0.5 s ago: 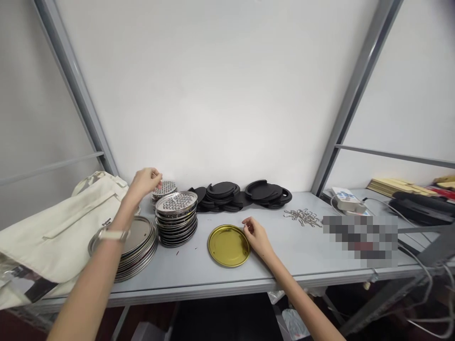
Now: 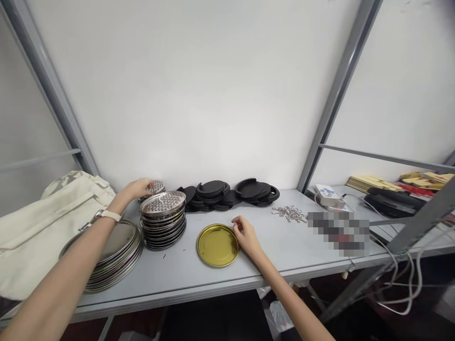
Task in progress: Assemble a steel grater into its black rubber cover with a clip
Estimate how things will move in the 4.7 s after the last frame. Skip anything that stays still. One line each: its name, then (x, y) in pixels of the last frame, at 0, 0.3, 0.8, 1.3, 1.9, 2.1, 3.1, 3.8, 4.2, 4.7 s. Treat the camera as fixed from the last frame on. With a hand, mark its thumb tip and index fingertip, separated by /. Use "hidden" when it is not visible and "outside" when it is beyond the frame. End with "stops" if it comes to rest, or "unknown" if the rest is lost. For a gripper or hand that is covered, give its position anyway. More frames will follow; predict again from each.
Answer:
small perforated steel grater disc: (154, 188) (155, 185) (154, 159) (230, 250) (217, 243) (216, 243) (218, 251) stops
left hand: (152, 194)/(153, 190) (153, 190)/(154, 187) (151, 160)/(150, 163) (223, 259)/(230, 259) (207, 252)/(213, 251) (198, 239)/(199, 237) (198, 239)/(203, 234) stops
right hand: (236, 225)/(232, 224) (237, 225)/(232, 224) (237, 225)/(232, 225) (243, 221)/(238, 220) (229, 230)/(223, 228) (218, 245)/(211, 238) (222, 242)/(215, 237) (220, 251)/(215, 241) (218, 253)/(214, 240) (217, 251)/(213, 238)

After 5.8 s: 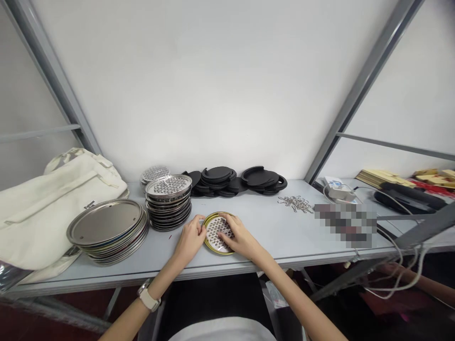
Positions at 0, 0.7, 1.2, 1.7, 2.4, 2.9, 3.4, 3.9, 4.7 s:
small perforated steel grater disc: (222, 234) (227, 234) (227, 234) (225, 234) (225, 233) (224, 235) (230, 231) stops
left hand: (203, 228)/(206, 221) (217, 232)/(223, 226) (214, 230)/(222, 224) (212, 228)/(221, 223) (210, 230)/(218, 225) (218, 227)/(227, 221) (230, 224)/(233, 216) (230, 224)/(233, 214) (231, 225)/(231, 212)
right hand: (222, 233)/(218, 214) (241, 226)/(236, 224) (243, 226)/(233, 220) (233, 240)/(225, 235) (225, 255)/(217, 241) (241, 231)/(239, 223) (240, 216)/(235, 216) (238, 215)/(233, 216) (238, 216)/(229, 212)

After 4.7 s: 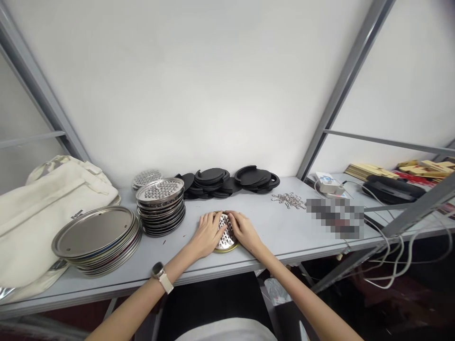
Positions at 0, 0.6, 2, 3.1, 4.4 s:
round gold metal tray: (224, 232) (223, 232) (222, 233) (221, 233) (221, 223)
left hand: (225, 226)/(225, 213) (205, 221)/(209, 213) (202, 221)/(207, 221) (203, 220)/(209, 220) (202, 217)/(208, 211)
right hand: (231, 216)/(222, 213) (234, 216)/(228, 213) (231, 208)/(227, 211) (219, 221)/(219, 216) (234, 211)/(227, 207)

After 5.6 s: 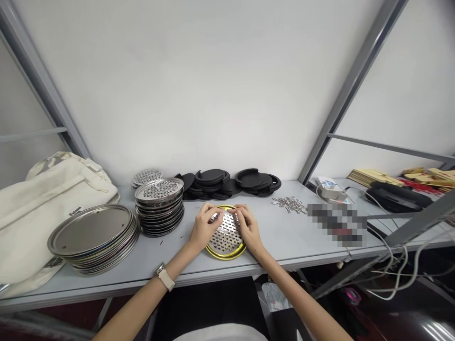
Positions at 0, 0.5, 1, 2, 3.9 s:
left hand: (222, 214)/(224, 214) (222, 214)/(224, 216) (218, 213)/(224, 209) (214, 211)/(214, 206) unknown
right hand: (239, 211)/(229, 212) (237, 214)/(235, 204) (230, 217)/(232, 206) (228, 219)/(235, 206) unknown

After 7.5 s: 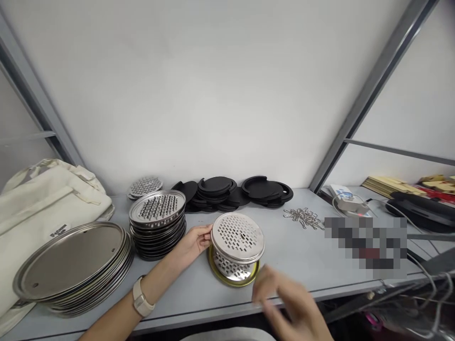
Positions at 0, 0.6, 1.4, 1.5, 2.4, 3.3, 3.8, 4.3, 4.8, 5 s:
round gold metal tray: (234, 266) (234, 266) (234, 266) (234, 266) hidden hidden hidden (239, 235) hidden hidden
rimmed steel grater lid: (237, 237) (235, 249) (234, 254) (235, 254) (235, 256) (234, 257) (239, 251) (241, 244) (242, 240) (243, 239)
left hand: (215, 228)/(211, 230) (216, 228)/(213, 230) (216, 236)/(214, 239) (216, 236)/(214, 240) (218, 239)/(216, 242) (217, 240)/(214, 240) (225, 235)/(225, 235) (224, 238)/(224, 226) (221, 229)/(221, 224) (224, 231)/(223, 226)
right hand: (263, 309)/(253, 310) (258, 245)/(254, 238) (255, 247)/(250, 241) (254, 247)/(251, 241) (255, 251)/(252, 245) (254, 250)/(253, 243) (261, 246)/(263, 237) (261, 254)/(259, 248) (254, 257)/(252, 257) (260, 251)/(252, 249)

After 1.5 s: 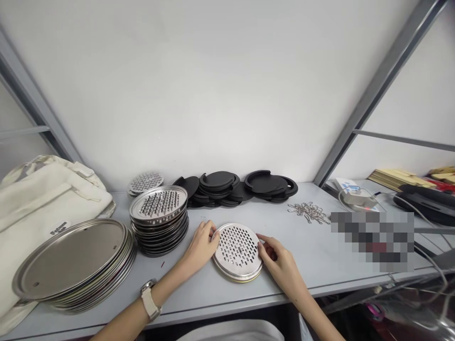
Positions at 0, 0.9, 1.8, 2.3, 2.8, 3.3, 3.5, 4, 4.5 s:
round gold metal tray: (238, 261) hidden hidden hidden (243, 230) hidden hidden hidden hidden
rimmed steel grater lid: (237, 248) (238, 251) (237, 252) (242, 247) (244, 239) (244, 235) (246, 234) (248, 231) (251, 236)
left hand: (219, 232)/(217, 235) (221, 234)/(219, 237) (220, 235)/(217, 235) (229, 231)/(229, 231) (228, 233)/(228, 221) (225, 224)/(224, 219) (228, 227)/(227, 222) (230, 229)/(232, 237) (235, 235)/(237, 231)
right hand: (259, 242)/(255, 236) (260, 247)/(256, 240) (259, 245)/(258, 238) (267, 242)/(268, 232) (266, 250)/(264, 243) (259, 252)/(257, 252) (266, 247)/(257, 245) (267, 246)/(267, 263) (270, 246)/(274, 268)

